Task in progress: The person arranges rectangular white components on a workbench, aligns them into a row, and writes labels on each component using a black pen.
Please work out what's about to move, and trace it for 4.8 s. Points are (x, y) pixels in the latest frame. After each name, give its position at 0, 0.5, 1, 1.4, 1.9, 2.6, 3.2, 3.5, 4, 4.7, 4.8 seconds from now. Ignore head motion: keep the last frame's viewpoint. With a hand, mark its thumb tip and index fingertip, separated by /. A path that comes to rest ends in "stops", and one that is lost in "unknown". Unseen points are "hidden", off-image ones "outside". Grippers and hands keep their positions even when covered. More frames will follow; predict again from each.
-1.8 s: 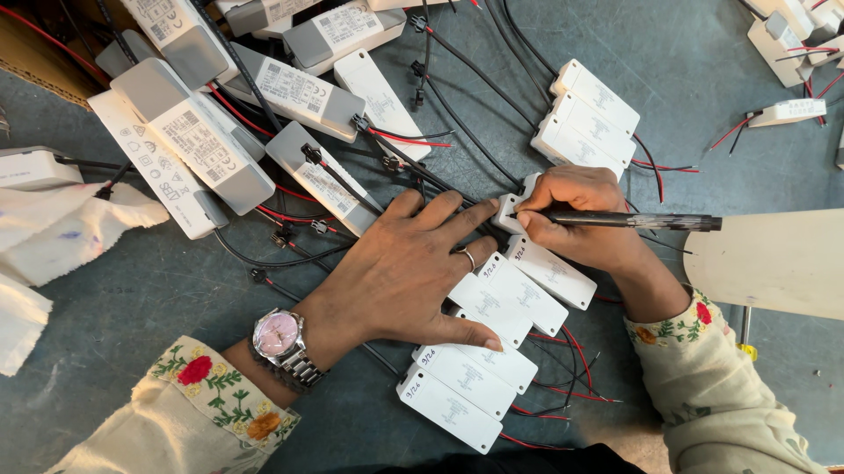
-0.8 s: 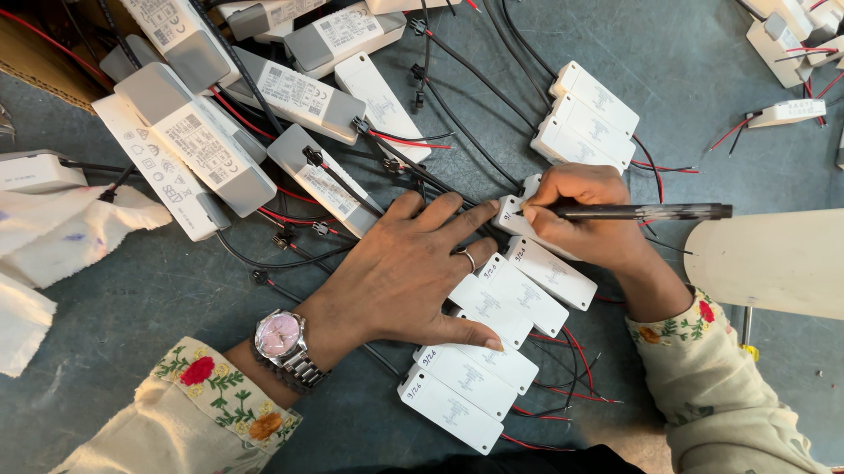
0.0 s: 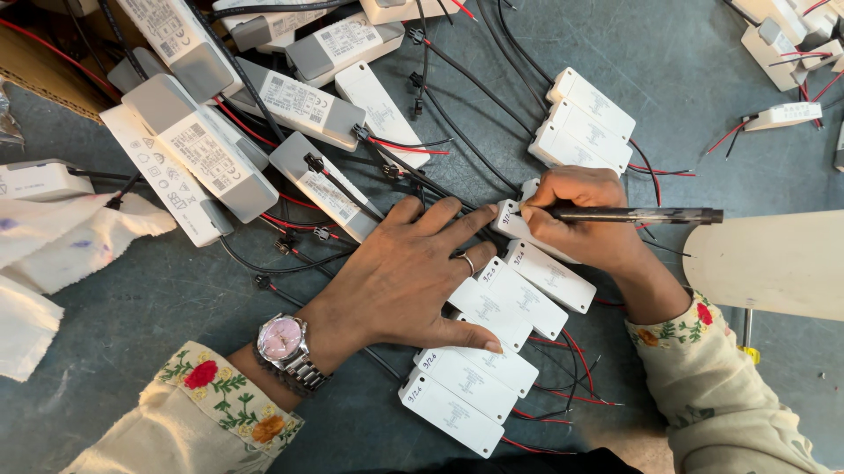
black pen: (622, 215) (697, 184) (641, 200) (636, 202) (645, 196) (638, 206) (627, 207) stops
white rectangular component with wires: (539, 192) (539, 192) (553, 207) (551, 206) (551, 202) (546, 212) stops
left hand: (497, 352)/(481, 247) (512, 304)/(487, 215) (530, 277)/(511, 178) (531, 277)/(506, 181) (530, 277)/(506, 172) (530, 275)/(502, 183) stops
right hand: (526, 209)/(543, 212) (581, 171)/(588, 182) (546, 195)/(560, 196) (541, 196)/(560, 197) (548, 184)/(562, 189) (541, 200)/(554, 200) (537, 199)/(546, 197) (535, 199)/(545, 198) (534, 198)/(544, 197) (537, 195)/(551, 196) (537, 193)/(552, 194)

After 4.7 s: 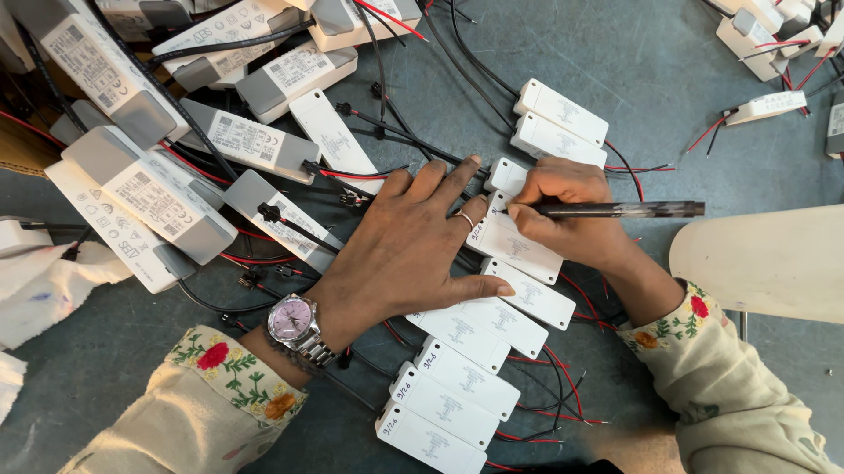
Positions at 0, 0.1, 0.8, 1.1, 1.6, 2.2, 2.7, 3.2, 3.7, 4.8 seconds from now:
black pen: (604, 209) (606, 210) (606, 207) (625, 181) (610, 182) (610, 171) (616, 185) (608, 191) (614, 185) (610, 176)
right hand: (516, 208)/(530, 208) (516, 206)/(530, 207) (515, 200)/(532, 204) (531, 186)/(545, 193) (526, 176)/(533, 177) (524, 176)/(529, 177) (527, 190)/(538, 188) (521, 194)/(532, 196) (525, 185)/(533, 184) (525, 177)/(529, 177)

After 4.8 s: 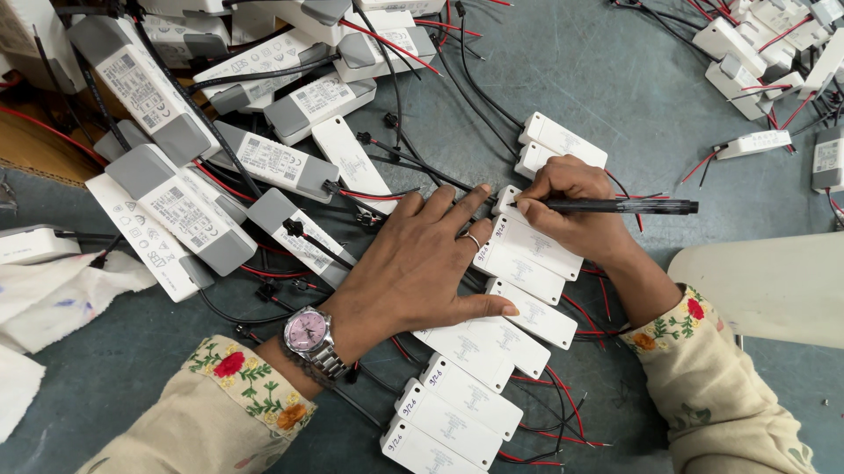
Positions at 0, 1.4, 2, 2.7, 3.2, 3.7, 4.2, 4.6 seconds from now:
black pen: (604, 205) (606, 204) (605, 202) (608, 201) (608, 199) (671, 156) (622, 135) (617, 164)
white rectangular component with wires: (564, 141) (564, 141) (564, 141) (564, 141) (564, 141) (564, 141) (558, 147) (549, 165)
white rectangular component with wires: (546, 163) (546, 163) (546, 163) (546, 163) (546, 163) (546, 163) (577, 188) (575, 200)
white rectangular component with wires: (534, 215) (535, 214) (535, 215) (535, 216) (537, 213) (550, 231) stops
left hand: (513, 316)/(479, 222) (514, 314)/(481, 221) (514, 314)/(482, 219) (513, 313)/(481, 218) (514, 315)/(481, 219) (514, 316)/(483, 228) (508, 162)/(513, 117) (505, 189)/(506, 151)
right hand: (525, 205)/(528, 205) (525, 202)/(533, 202) (525, 199)/(536, 200) (526, 195)/(537, 196) (530, 194)/(541, 197) (593, 145)/(592, 129) (564, 115)/(561, 103) (553, 151)/(551, 140)

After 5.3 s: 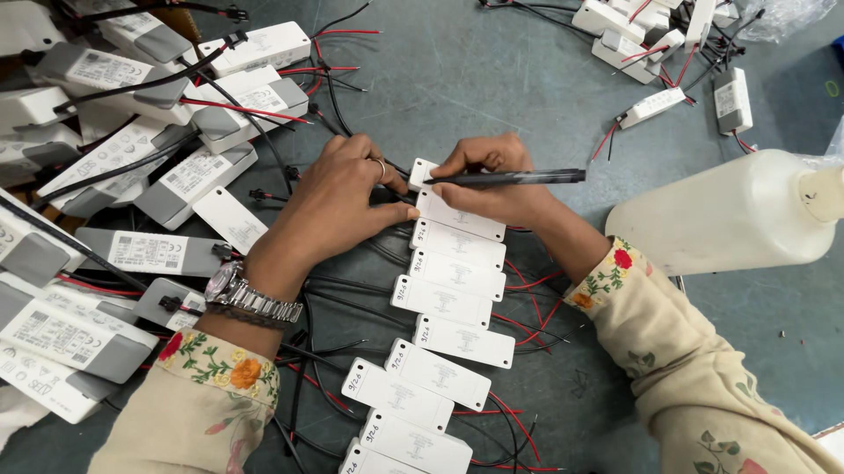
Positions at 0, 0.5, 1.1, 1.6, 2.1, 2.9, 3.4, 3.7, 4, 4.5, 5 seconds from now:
black pen: (506, 178) (513, 185) (508, 183) (507, 185) (506, 184) (506, 183) (507, 179) (507, 178) (506, 179) (507, 177) (531, 152)
left hand: (412, 218)/(399, 192) (409, 219)/(401, 195) (409, 223)/(397, 199) (409, 224)/(397, 200) (410, 223)/(397, 200) (410, 223)/(397, 200) (410, 223)/(396, 200) (409, 224)/(396, 201) (409, 223)/(396, 201) (410, 225)/(396, 200) (397, 209)/(395, 185)
right hand: (441, 185)/(443, 179) (441, 193)/(451, 193) (437, 199)/(449, 199) (437, 200)/(448, 200) (436, 199)/(448, 200) (436, 199)/(448, 200) (438, 195)/(451, 197) (438, 196)/(451, 197) (437, 193)/(451, 196) (437, 190)/(453, 194) (454, 161)/(464, 169)

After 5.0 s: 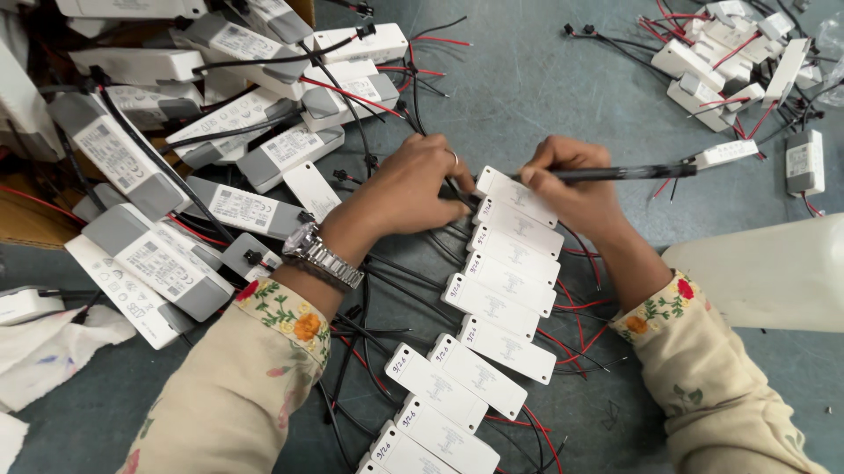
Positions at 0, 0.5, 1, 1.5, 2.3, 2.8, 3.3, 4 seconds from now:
black pen: (607, 174) (571, 167) stops
left hand: (464, 208)/(466, 185) (467, 187)/(466, 183) stops
right hand: (527, 171)/(535, 180) (507, 167)/(504, 154) (503, 180)/(512, 185) (502, 182)/(510, 187) (502, 183)/(509, 189) (503, 184)/(510, 190) (503, 180)/(510, 186) (503, 177)/(512, 183)

